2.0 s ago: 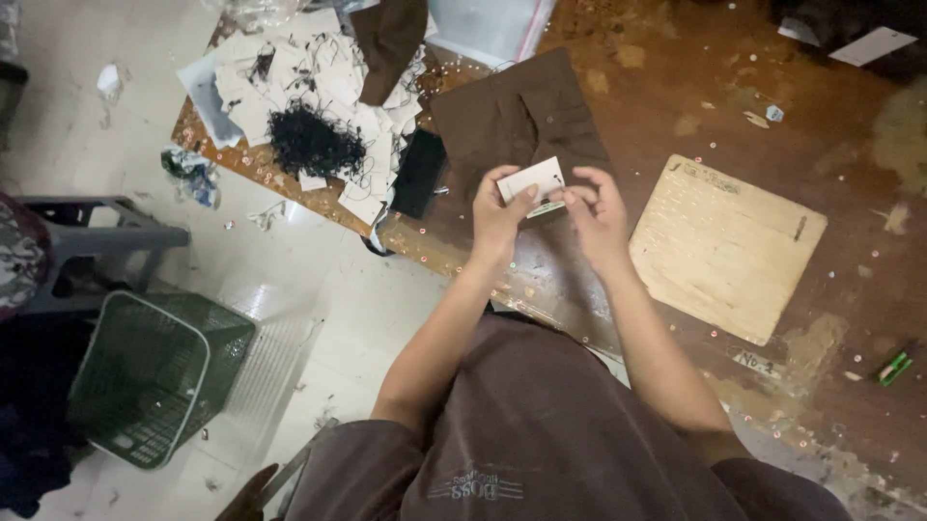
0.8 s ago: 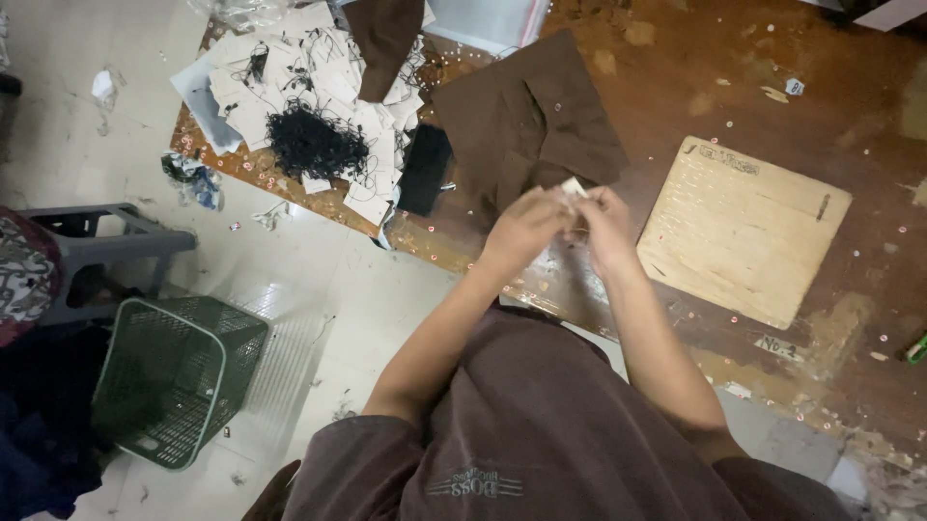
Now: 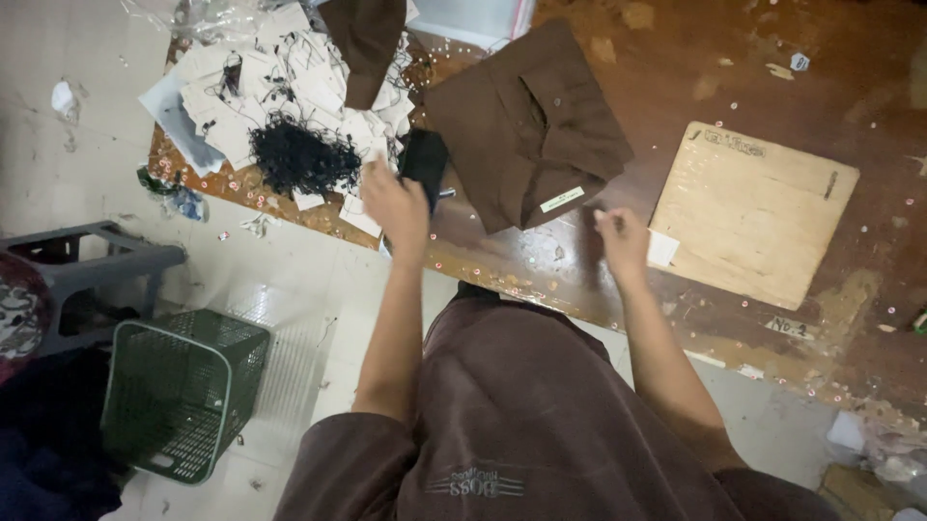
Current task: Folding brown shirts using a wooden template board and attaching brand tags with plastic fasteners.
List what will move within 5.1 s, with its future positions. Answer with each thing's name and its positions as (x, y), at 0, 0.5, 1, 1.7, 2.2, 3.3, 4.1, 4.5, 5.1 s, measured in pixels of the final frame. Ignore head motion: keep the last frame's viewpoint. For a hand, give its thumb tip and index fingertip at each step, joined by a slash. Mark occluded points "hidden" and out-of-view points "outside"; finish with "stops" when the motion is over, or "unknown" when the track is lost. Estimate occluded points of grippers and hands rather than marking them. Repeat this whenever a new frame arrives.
brown collared shirt: (530, 127) (531, 132) (545, 135) (545, 135) (545, 135) (522, 123) outside outside hidden
white brand tag: (660, 249) (642, 253) (618, 246) (582, 237) (574, 239) (568, 145) outside outside hidden
left hand: (403, 182)/(377, 154) (559, 209)/(558, 209) (550, 189)/(548, 189) (568, 198)/(561, 159) (570, 205)/(566, 170) (493, 186)/(472, 201) outside outside (479, 299)/(461, 277)
right hand: (601, 213)/(602, 218) (572, 210)/(569, 211) (580, 229)/(584, 214) (596, 212)/(590, 212) (580, 198)/(578, 198) (580, 82)/(624, 46) unknown

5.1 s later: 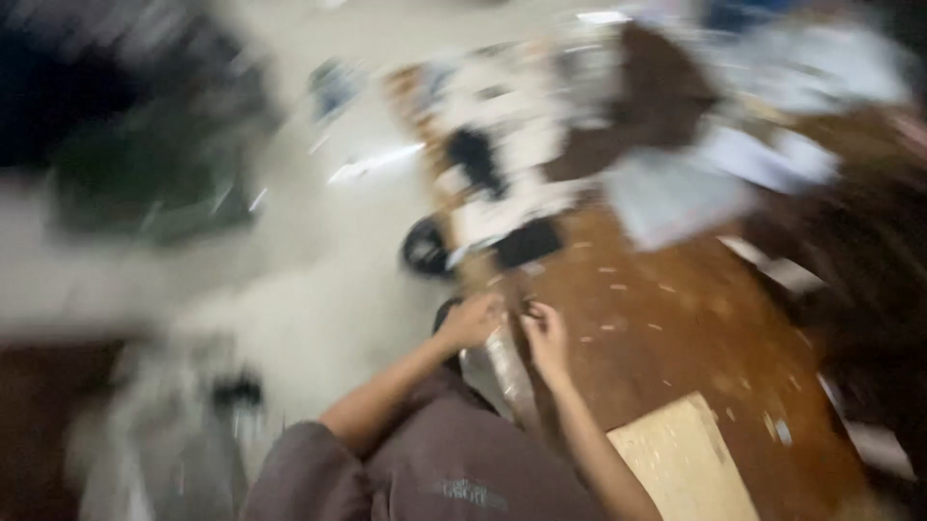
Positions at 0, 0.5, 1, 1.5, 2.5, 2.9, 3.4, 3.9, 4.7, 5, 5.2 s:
brown collared shirt: hidden outside outside outside outside (666, 379) (674, 430) (644, 422) (647, 424) (656, 433) (654, 429)
wooden template board: (681, 470) (681, 470) (681, 470) (681, 470) (681, 470) hidden hidden hidden hidden outside outside
left hand: (503, 318)/(504, 298) outside outside outside (545, 380)/(535, 385) (577, 274)/(590, 262) (672, 317)/(686, 303) (658, 449)/(677, 432) (656, 450)/(678, 435) (659, 453)/(683, 434) (651, 440)/(679, 424)
right hand: (525, 318)/(534, 306) (143, 408)/(123, 394) outside (192, 225)/(193, 222) outside (666, 366)/(702, 365) (698, 495)/(719, 508) outside outside outside outside

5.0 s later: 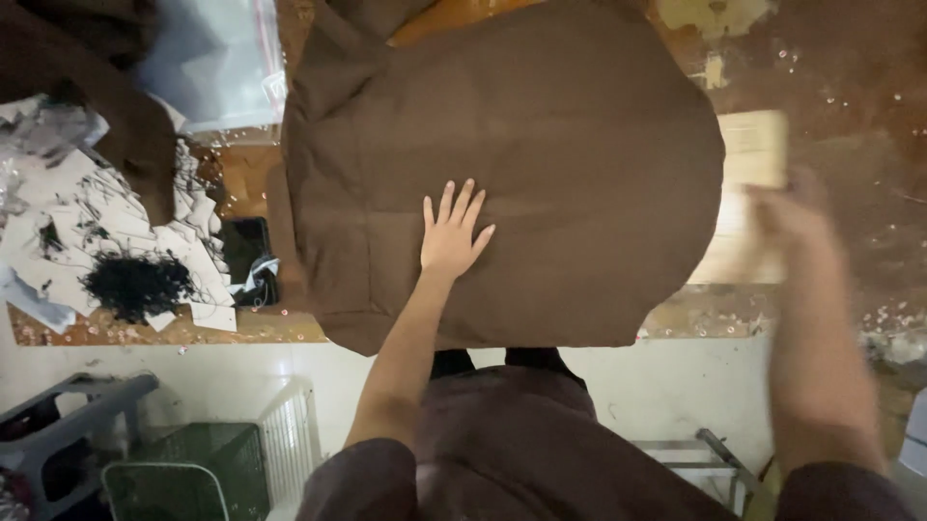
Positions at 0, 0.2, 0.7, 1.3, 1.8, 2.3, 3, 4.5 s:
brown collared shirt: (500, 174) (496, 174) (530, 175) (530, 175) (521, 212) (508, 164) (490, 153) (503, 196)
wooden template board: (742, 195) (845, 182) (409, 222) (283, 220) stops
left hand: (492, 228)/(480, 190) (477, 234)/(466, 197) (252, 321)/(252, 302) (269, 348)/(257, 337) (328, 373)/(298, 339) (275, 281)/(262, 264) (356, 261)/(351, 232) (347, 238)/(341, 224)
right hand: (747, 188)/(775, 173) (842, 212)/(865, 203) (482, 210)/(494, 205) (593, 343)/(617, 343) (589, 331)/(599, 334) (589, 260)/(615, 251) (402, 89)/(428, 66) (307, 86)/(357, 78)

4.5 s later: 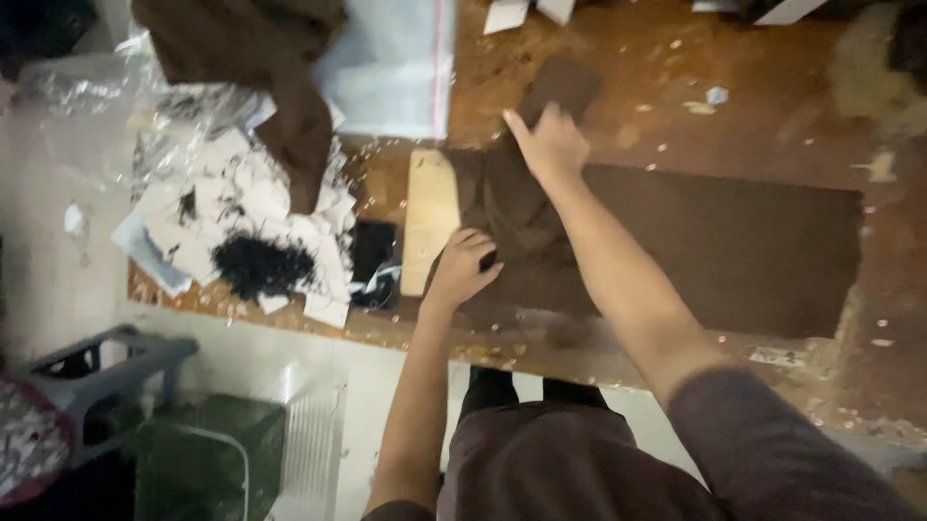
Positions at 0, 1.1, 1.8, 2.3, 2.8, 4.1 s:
brown collared shirt: (637, 246) (639, 247) (623, 246) (588, 229) (572, 239) (566, 260)
wooden template board: (429, 217) (429, 217) (429, 217) (429, 217) (429, 217) (646, 326)
left hand: (501, 266)/(498, 250) (488, 276)/(477, 254) (598, 286)/(594, 259) (809, 344)/(817, 315) (692, 335)/(662, 330) (527, 381)/(524, 389)
right hand: (508, 115)/(548, 113) (523, 241)/(551, 200) (833, 248)/(861, 230) (811, 223)/(815, 204) (764, 283)/(737, 270) (581, 209)/(555, 192)

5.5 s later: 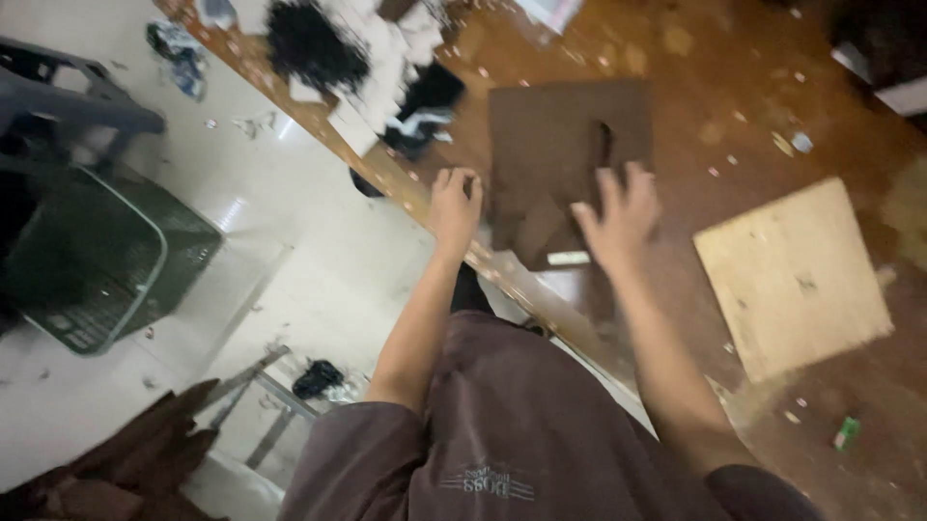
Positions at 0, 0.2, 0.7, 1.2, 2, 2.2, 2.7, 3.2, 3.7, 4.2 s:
brown collared shirt: (568, 171) (550, 141) (553, 125) stops
white brand tag: hidden hidden hidden (439, 20) (432, 45) (414, 43) (442, 46) (455, 62) (458, 55) (471, 28)
light blue fabric strip: (423, 123) (423, 115) (333, 159) hidden hidden hidden hidden hidden hidden hidden
left hand: (473, 181)/(469, 176) (407, 120)/(397, 108) (321, 160)/(318, 150) (329, 106)/(325, 80) (393, 5)/(413, 18) (383, 1)/(396, 18) outside/(420, 18) outside/(459, 22) outside/(459, 26) outside
right hand: (580, 204)/(603, 170) (499, 166)/(521, 136) (417, 8)/(428, 9) outside (443, 4)/(443, 17) (475, 3)/(474, 16) (443, 16)/(432, 16) (446, 5)/(443, 2) outside outside

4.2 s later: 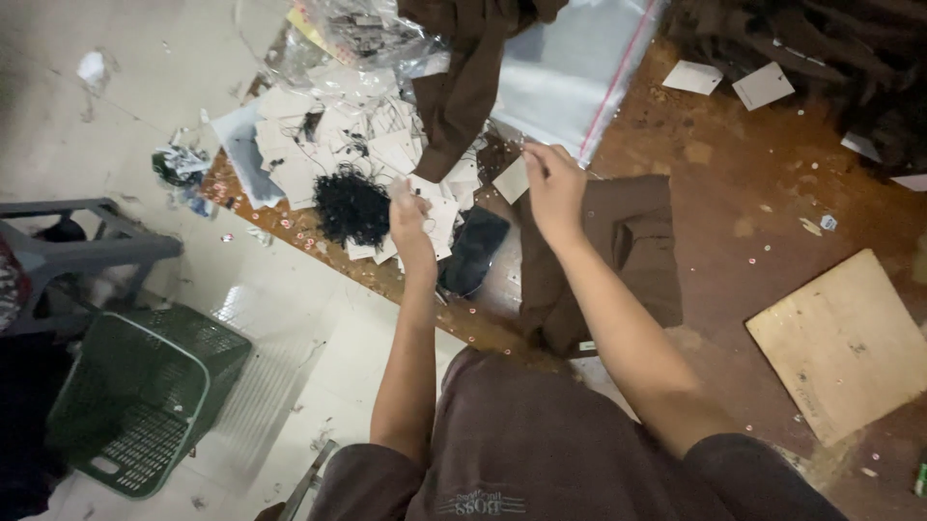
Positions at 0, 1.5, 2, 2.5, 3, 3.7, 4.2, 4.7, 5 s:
brown collared shirt: (608, 260) (608, 260) (608, 260) (608, 260) (611, 263) (631, 297) stops
white brand tag: hidden (646, 375) (652, 384) (645, 415) (671, 378) hidden hidden (605, 402) (604, 399)
left hand: (405, 196)/(410, 182) (654, 382)/(646, 354) (662, 391)/(664, 377) (637, 425)/(651, 421) (609, 353)/(605, 348) (598, 314)/(595, 310) (609, 351)/(603, 315) (632, 387)/(647, 351) (629, 381)/(642, 345)
right hand: (529, 153)/(523, 147) (673, 368)/(668, 360) (673, 367)/(667, 370) (723, 343)/(717, 348) (600, 354)/(595, 348) (620, 394)/(615, 383) (622, 386)/(620, 375) (614, 361)/(609, 356) (617, 355)/(612, 349)

